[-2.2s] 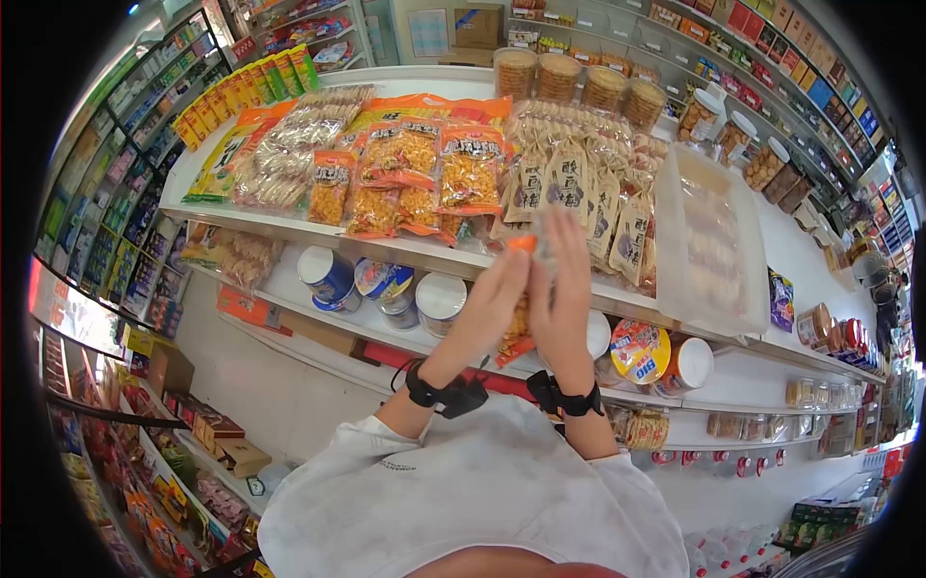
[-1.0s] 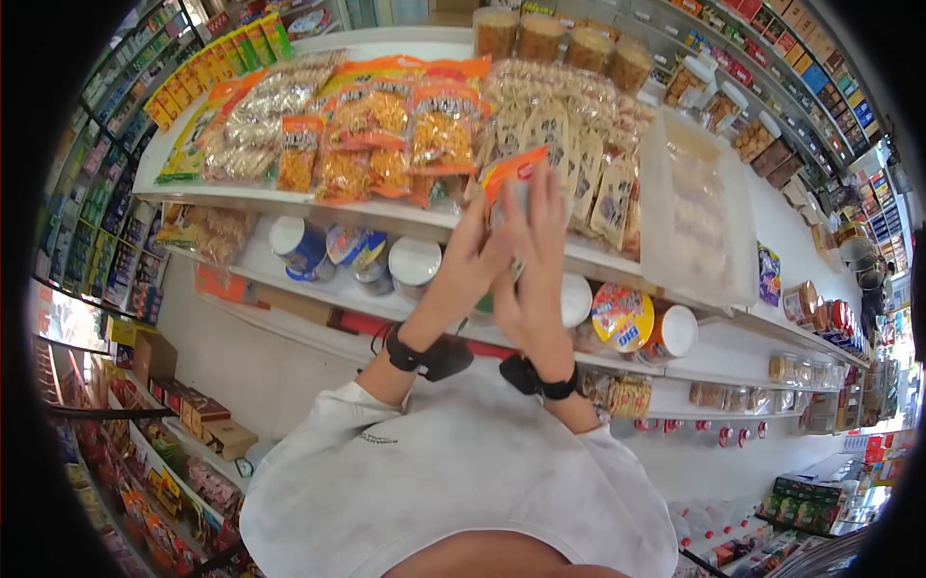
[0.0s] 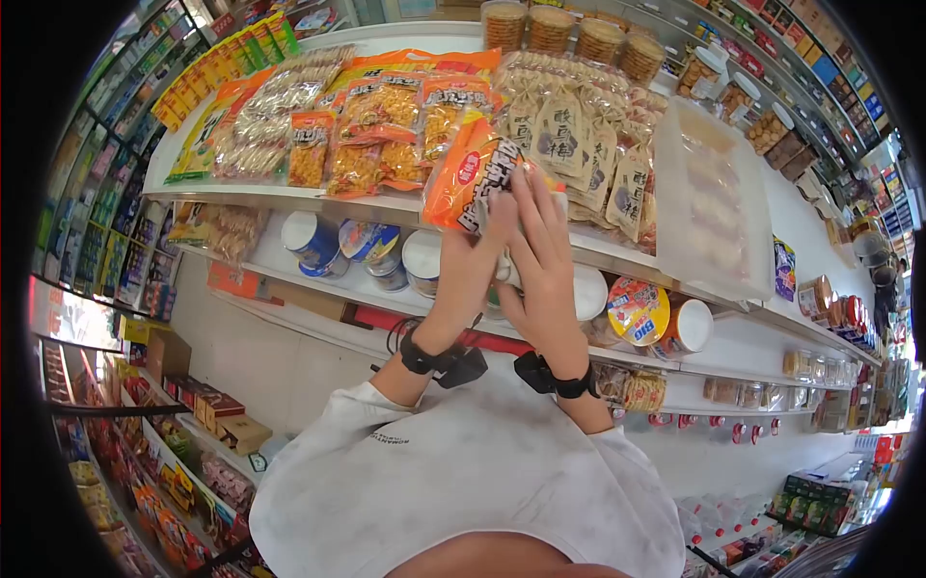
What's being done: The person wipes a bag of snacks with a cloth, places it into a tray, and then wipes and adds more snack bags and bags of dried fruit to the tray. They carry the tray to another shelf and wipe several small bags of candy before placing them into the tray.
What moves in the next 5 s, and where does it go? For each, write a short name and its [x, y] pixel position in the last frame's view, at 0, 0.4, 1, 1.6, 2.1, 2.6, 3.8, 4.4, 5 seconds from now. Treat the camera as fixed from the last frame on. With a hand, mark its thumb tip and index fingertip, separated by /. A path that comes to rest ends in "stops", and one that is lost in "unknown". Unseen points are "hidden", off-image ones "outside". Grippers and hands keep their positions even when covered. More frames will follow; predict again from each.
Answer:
grey cloth: [506, 266] [565, 245] [540, 275] [641, 242] [590, 270] [608, 261] [364, 236] [402, 272] [712, 338]
orange snack bag: [485, 185] [485, 213] [488, 186] [500, 217] [523, 242] [536, 275] [399, 287] [383, 246] [456, 234]
left hand: [494, 211]/[491, 181] [444, 184]/[467, 165] [489, 202]/[482, 183] [487, 209]/[490, 190] [490, 200]/[520, 209] [523, 233]/[535, 226] [389, 258]/[400, 256] [356, 248]/[376, 244] [411, 210]/[425, 211]
right hand: [510, 260]/[502, 197] [540, 238]/[541, 230] [519, 239]/[518, 231] [659, 238]/[638, 221] [582, 243]/[577, 242] [587, 249]/[592, 245] [374, 244]/[360, 204] [409, 291]/[395, 253] [756, 360]/[738, 327]

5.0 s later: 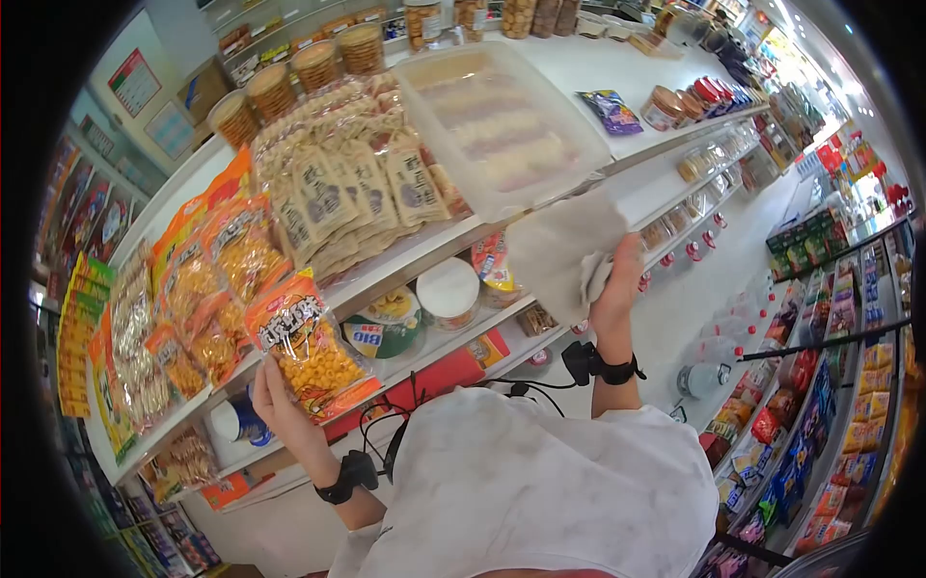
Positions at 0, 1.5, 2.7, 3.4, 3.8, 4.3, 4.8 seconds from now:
orange snack bag: [308, 347] [345, 308] [203, 385] [234, 413] [251, 407] hidden hidden
orange snack bag: [246, 249] [246, 249] [246, 249] [234, 249] [230, 372] [245, 414] [235, 397]
orange snack bag: [188, 282] [188, 282] [188, 282] [188, 282] [188, 282] [192, 297] [209, 251]
left hand: [263, 363]/[274, 351] [313, 332]/[319, 324] [185, 420]/[185, 393] [218, 432]/[214, 402] [220, 414]/[216, 383] [240, 448]/[227, 432] [234, 433]/[218, 417]
right hand: [628, 235]/[591, 216] [518, 239]/[497, 227] [333, 137]/[327, 139] [245, 276]/[214, 256] [275, 433]/[208, 388] [209, 365]/[190, 356] [218, 317]/[199, 286]

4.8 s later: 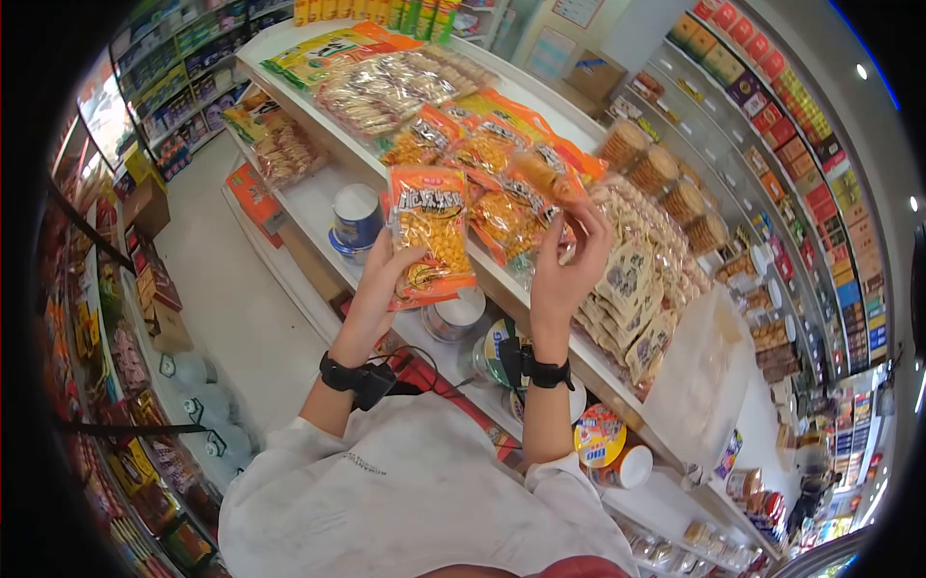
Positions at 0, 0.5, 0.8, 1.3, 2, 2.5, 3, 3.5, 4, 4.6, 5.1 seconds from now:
orange snack bag: [550, 176] [445, 229] [437, 232] [418, 234] hidden hidden hidden hidden hidden hidden hidden
orange snack bag: [506, 220] [506, 220] [506, 220] [504, 210] [473, 231] [445, 232] [407, 220] [423, 229] [452, 239] hidden hidden
orange snack bag: [550, 221] [550, 221] [550, 221] [550, 221] [550, 221] [550, 221] [550, 221] [532, 215] [587, 253] [486, 272] [483, 268]
left hand: [421, 247]/[419, 218] [416, 248]/[412, 215] [421, 239]/[425, 222] [412, 242]/[404, 224] [449, 260]/[429, 214] [447, 260]/[439, 234] [417, 236]/[411, 216] [424, 248]/[413, 224] [467, 265]/[448, 232] [460, 309]/[456, 269] [442, 310]/[446, 268]
right hand: [550, 225]/[575, 203] [474, 293]/[476, 249] [458, 307]/[464, 260] [501, 245]/[519, 212] [506, 278]/[524, 251] [470, 282]/[488, 234] [523, 257]/[529, 235] [512, 246]/[524, 231] [570, 290]/[591, 288] [510, 319]/[537, 290] [507, 308]/[517, 305]

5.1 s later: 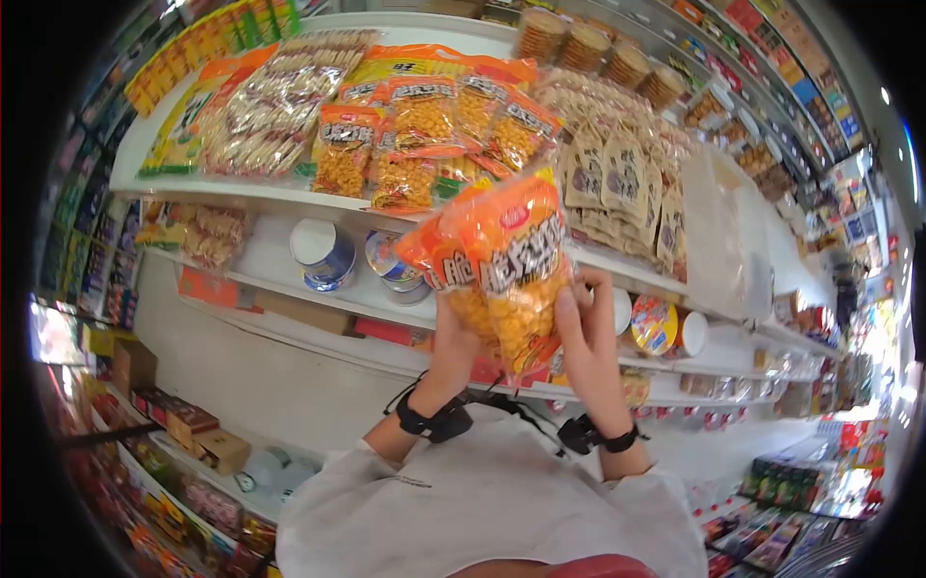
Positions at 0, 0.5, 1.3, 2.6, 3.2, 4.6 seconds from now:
orange snack bag: [514, 272] [718, 277] [796, 223] [759, 186] [742, 207] [737, 211]
left hand: [484, 323]/[453, 267] [634, 331]/[599, 237] [764, 242]/[753, 200] [756, 156]/[750, 149] [755, 136]/[728, 122] [737, 210]/[764, 198]
right hand: [555, 295]/[558, 281] [750, 325]/[744, 288] [806, 282]/[787, 223] [776, 211]/[759, 190] [757, 213]/[752, 181] [785, 187]/[755, 176]

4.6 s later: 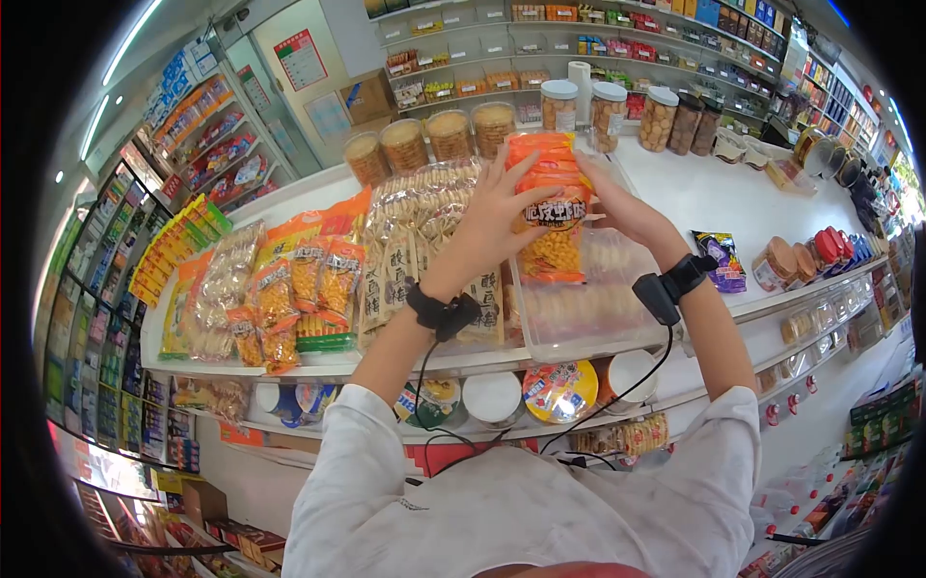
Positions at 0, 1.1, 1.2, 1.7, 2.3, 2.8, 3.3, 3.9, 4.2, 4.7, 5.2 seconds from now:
orange snack bag: [273, 293] [273, 293] [273, 293] [273, 293] [275, 296] [306, 405] [293, 347] [277, 360] [287, 373] [305, 390] [319, 408]
orange snack bag: [279, 348] [279, 348] [279, 348] [279, 348] [279, 348] [279, 348] [270, 339] [292, 382] [298, 401] hidden hidden
orange snack bag: [246, 337] [246, 337] [246, 337] [246, 337] [246, 337] [246, 337] [246, 337] [246, 337] [246, 337] [246, 334] [256, 378]
left hand: [536, 232]/[560, 192] [403, 349]/[385, 309] [369, 373]/[346, 340] [329, 402]/[325, 390] [283, 331]/[266, 318] [293, 433]/[283, 422] [235, 365]/[236, 362] [244, 368]/[249, 347] [256, 376]/[263, 360] [246, 341]/[226, 327] [266, 389]/[247, 365]
right hand: [582, 153]/[570, 164] [607, 196]/[586, 184] [599, 193]/[578, 184] [644, 217]/[630, 189] [516, 428]/[520, 362] [316, 401]/[314, 400] [276, 370]/[294, 347] [263, 373]/[275, 342] [271, 392]/[289, 365] [300, 420]/[309, 373] [322, 460]/[337, 398]

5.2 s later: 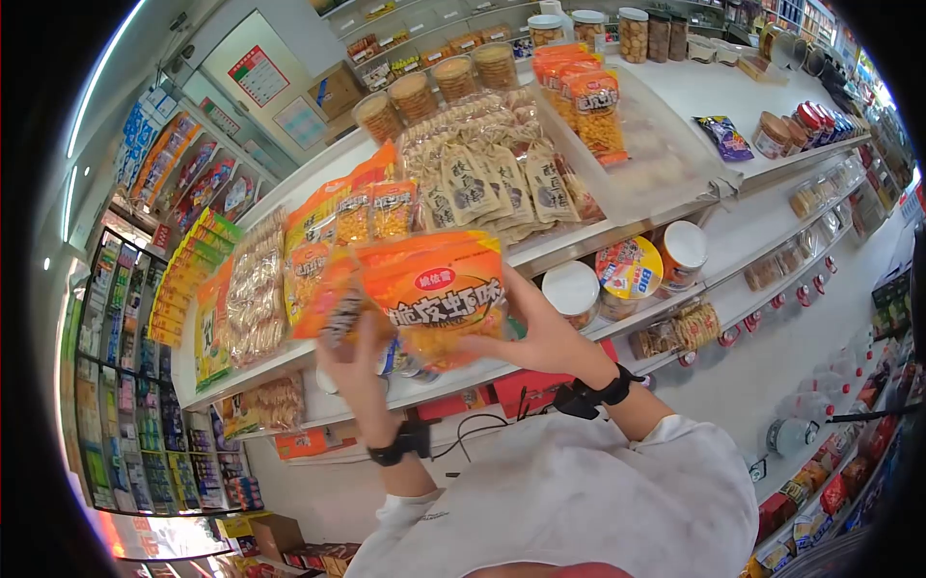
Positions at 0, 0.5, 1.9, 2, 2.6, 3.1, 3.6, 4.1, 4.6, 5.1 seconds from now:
orange snack bag: [438, 301] [610, 246] [624, 147] [622, 145] [606, 153] [614, 150] stops
orange snack bag: [342, 311] [572, 191] hidden hidden hidden hidden hidden hidden hidden hidden
orange snack bag: [308, 275] [308, 275] [308, 275] [308, 275] [308, 275] [308, 275] [308, 278] [472, 209] [709, 229] [738, 235]
left hand: [358, 318]/[327, 302] [625, 273]/[597, 236] [616, 155]/[574, 109] [614, 151]/[576, 105] [501, 194]/[476, 174] [330, 300]/[321, 298] [324, 291]/[301, 288] [492, 276]/[459, 238] [588, 210]/[575, 189] [596, 128]/[566, 99]
right hand: [465, 346]/[466, 271] [638, 280]/[645, 199] [641, 155]/[620, 116] [637, 155]/[617, 117] [631, 162]/[627, 133] [674, 152]/[675, 118] [650, 238]/[644, 208] [591, 291]/[581, 246] [711, 264]/[702, 242] [740, 270]/[733, 244]

